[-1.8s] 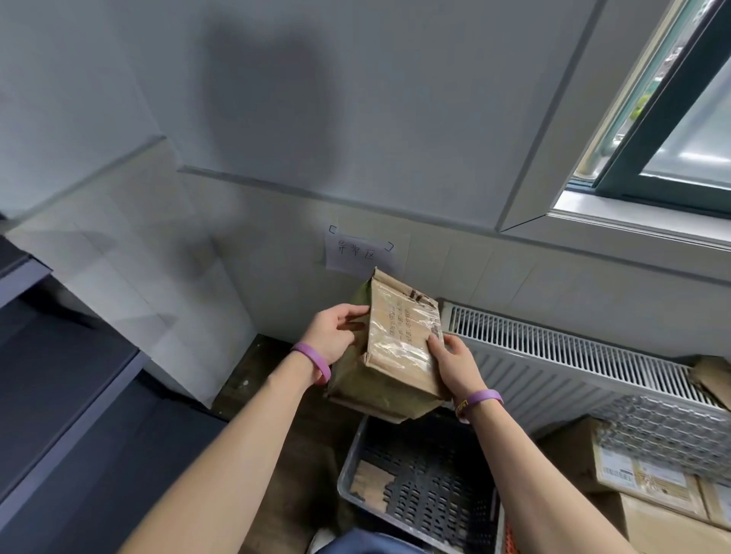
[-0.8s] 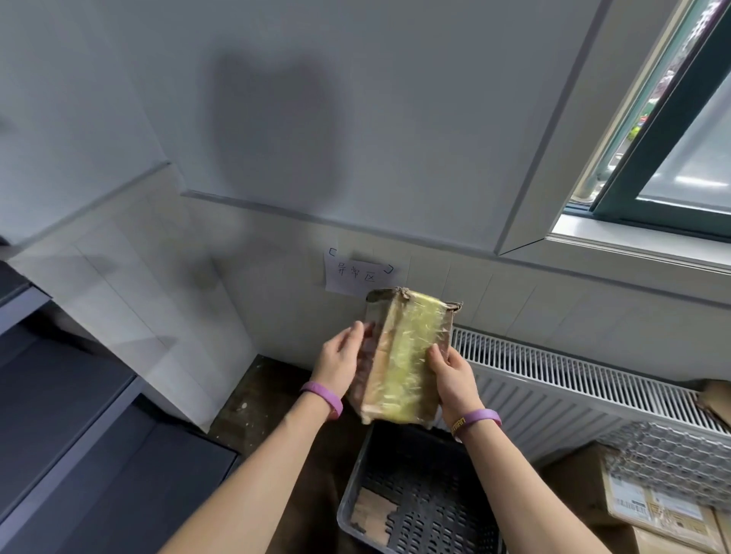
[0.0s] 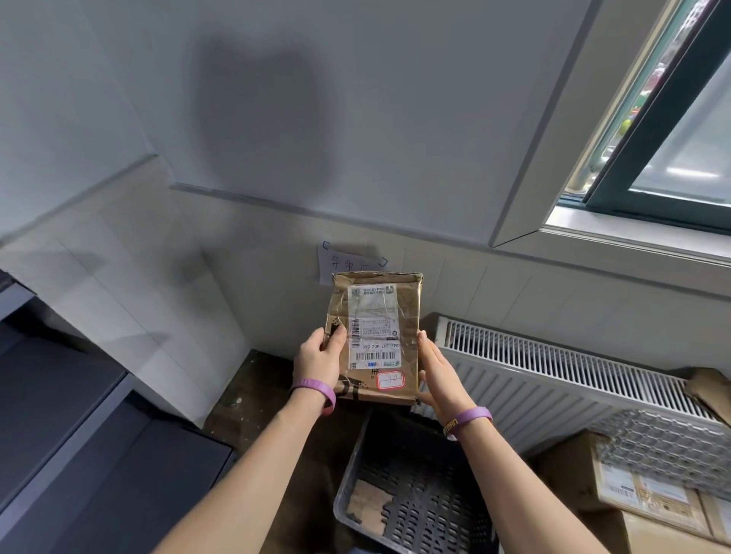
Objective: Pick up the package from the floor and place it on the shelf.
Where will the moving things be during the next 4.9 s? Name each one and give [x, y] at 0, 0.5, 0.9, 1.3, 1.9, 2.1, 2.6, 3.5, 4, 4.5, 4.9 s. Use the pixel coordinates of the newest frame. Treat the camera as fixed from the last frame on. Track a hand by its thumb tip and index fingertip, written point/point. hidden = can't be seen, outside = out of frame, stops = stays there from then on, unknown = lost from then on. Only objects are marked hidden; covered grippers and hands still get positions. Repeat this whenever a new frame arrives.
taped cardboard parcel with shipping label and red sticker: [375, 337] [351, 343] [347, 382] [295, 334] [112, 455] [13, 548] outside hidden hidden hidden hidden
left hand: [339, 326]/[343, 341] [332, 341]/[293, 295] [334, 341]/[341, 337] [257, 331]/[254, 357] [76, 524]/[68, 488] outside outside unknown
right hand: [418, 328]/[407, 327] [375, 352]/[385, 323] [361, 349]/[372, 320] [321, 335]/[331, 313] [163, 419]/[153, 386] [83, 485]/[56, 457] outside unknown

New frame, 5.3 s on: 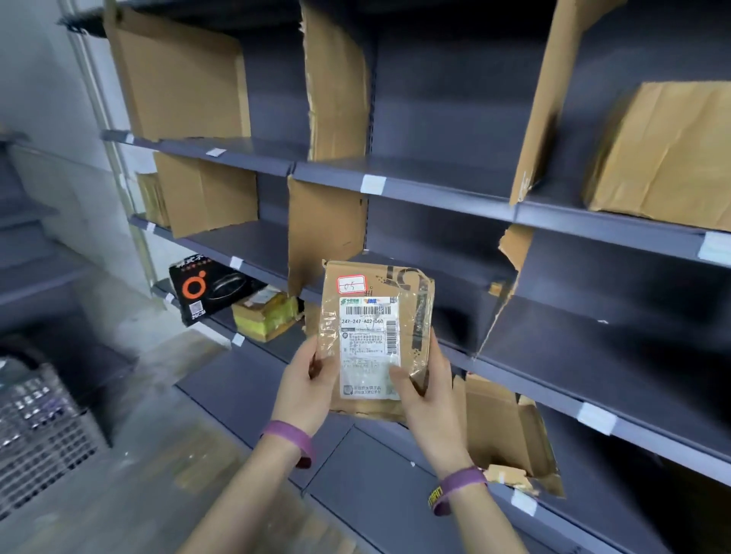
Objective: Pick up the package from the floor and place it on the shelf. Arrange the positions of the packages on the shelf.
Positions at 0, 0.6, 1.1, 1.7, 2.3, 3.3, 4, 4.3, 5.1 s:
taped cardboard parcel with shipping label and red sticker: [375, 339] [279, 276] [217, 256] [241, 234] [262, 235] [273, 103] [286, 142] [294, 141] [309, 138]
left hand: [336, 354]/[347, 334] [237, 275]/[242, 256] [154, 239]/[152, 221] [170, 212]/[172, 197] [178, 205]/[186, 200] [155, 88]/[164, 70] [189, 142]/[185, 114] [202, 151]/[207, 129] [180, 168]/[183, 146]
right hand: [390, 364]/[412, 320] [281, 278]/[294, 243] [187, 249]/[198, 218] [194, 222]/[219, 204] [196, 214]/[212, 195] [170, 106]/[189, 74] [212, 147]/[209, 115] [227, 150]/[221, 123] [206, 172]/[208, 142]

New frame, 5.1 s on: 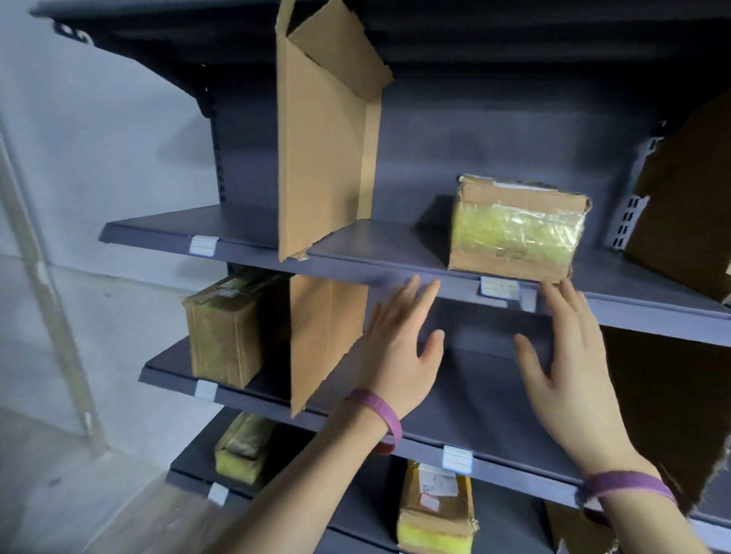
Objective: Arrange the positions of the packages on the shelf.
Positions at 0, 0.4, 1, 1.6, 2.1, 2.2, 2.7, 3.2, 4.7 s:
left hand: [433, 329]/[433, 281] [366, 402]/[363, 343] [194, 430]/[195, 382] [180, 397]/[192, 355] [189, 391]/[202, 353] [191, 391]/[203, 352] [185, 399]/[198, 361] [193, 459]/[211, 424] [233, 536]/[246, 486]
right hand: [518, 341]/[542, 281] [409, 406]/[420, 341] [236, 449]/[225, 396] [227, 417]/[225, 369] [235, 405]/[238, 360] [236, 405]/[238, 360] [233, 412]/[234, 366] [230, 486]/[235, 442] outside/[262, 514]

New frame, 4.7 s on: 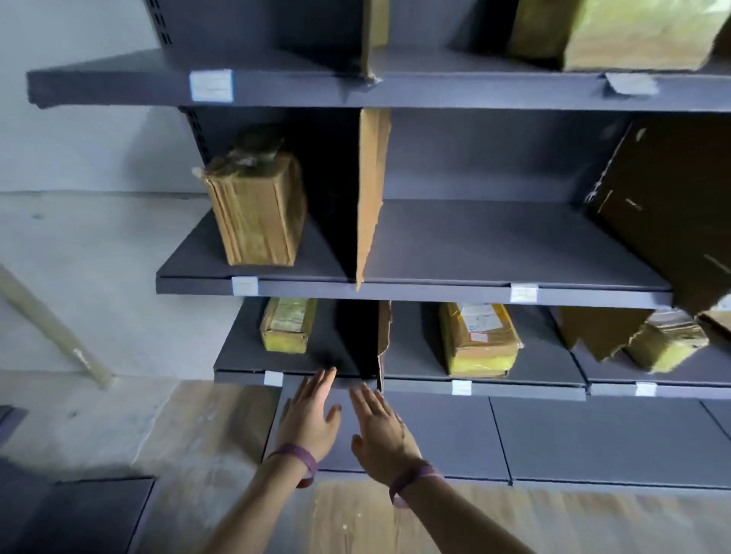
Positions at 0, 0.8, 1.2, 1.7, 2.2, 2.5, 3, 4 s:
left hand: [336, 401]/[330, 361] [490, 401]/[475, 366] [483, 383]/[471, 348] [470, 373]/[462, 336] [468, 365]/[461, 330] [488, 364]/[475, 331] [595, 330]/[583, 283] [585, 126]/[591, 45]
right hand: [359, 428]/[352, 380] [537, 416]/[534, 372] [528, 384]/[513, 342] [521, 365]/[504, 324] [521, 363]/[502, 325] [530, 369]/[510, 331] [605, 359]/[591, 297] [677, 127]/[697, 32]

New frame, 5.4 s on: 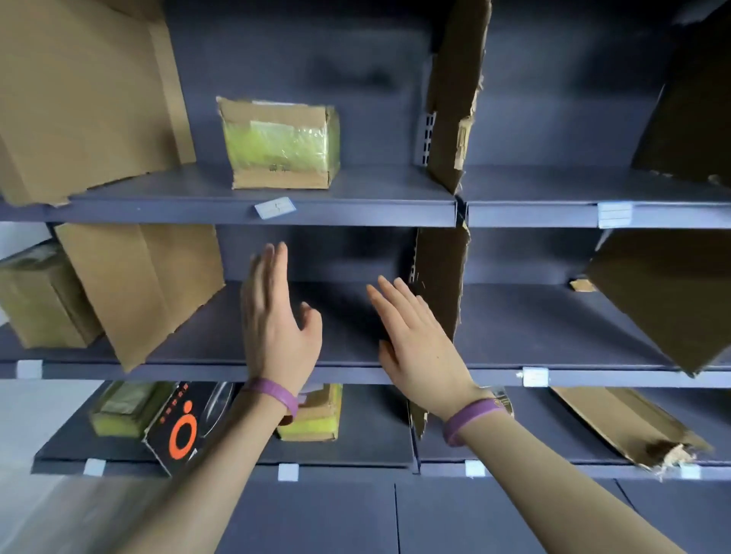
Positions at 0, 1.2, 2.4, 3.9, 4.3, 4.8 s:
left hand: [297, 304]/[277, 245] [294, 253]/[287, 193] [394, 324]/[395, 278] [493, 434]/[487, 403] [501, 436]/[496, 395] [618, 462]/[598, 417]
right hand: [391, 339]/[371, 285] [407, 298]/[387, 244] [498, 363]/[476, 317] [522, 436]/[504, 401] [533, 442]/[514, 401] [651, 469]/[627, 415]

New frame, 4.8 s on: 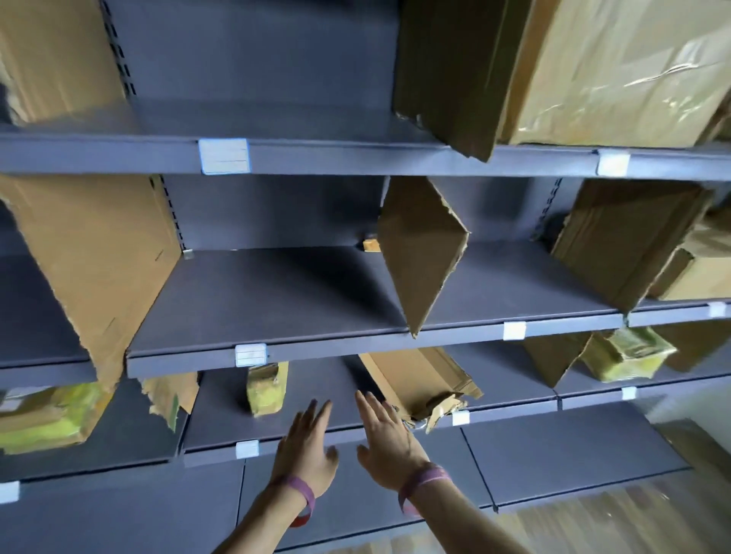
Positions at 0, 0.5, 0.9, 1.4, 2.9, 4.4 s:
left hand: [334, 438]/[328, 392] [533, 410]/[521, 348] [609, 240]/[614, 171] [566, 169]/[579, 105] [612, 243]/[630, 183] [709, 309]/[709, 268]
right hand: [365, 440]/[358, 385] [557, 420]/[553, 351] [638, 275]/[653, 206] [664, 187]/[681, 118] [713, 258]/[703, 212] outside

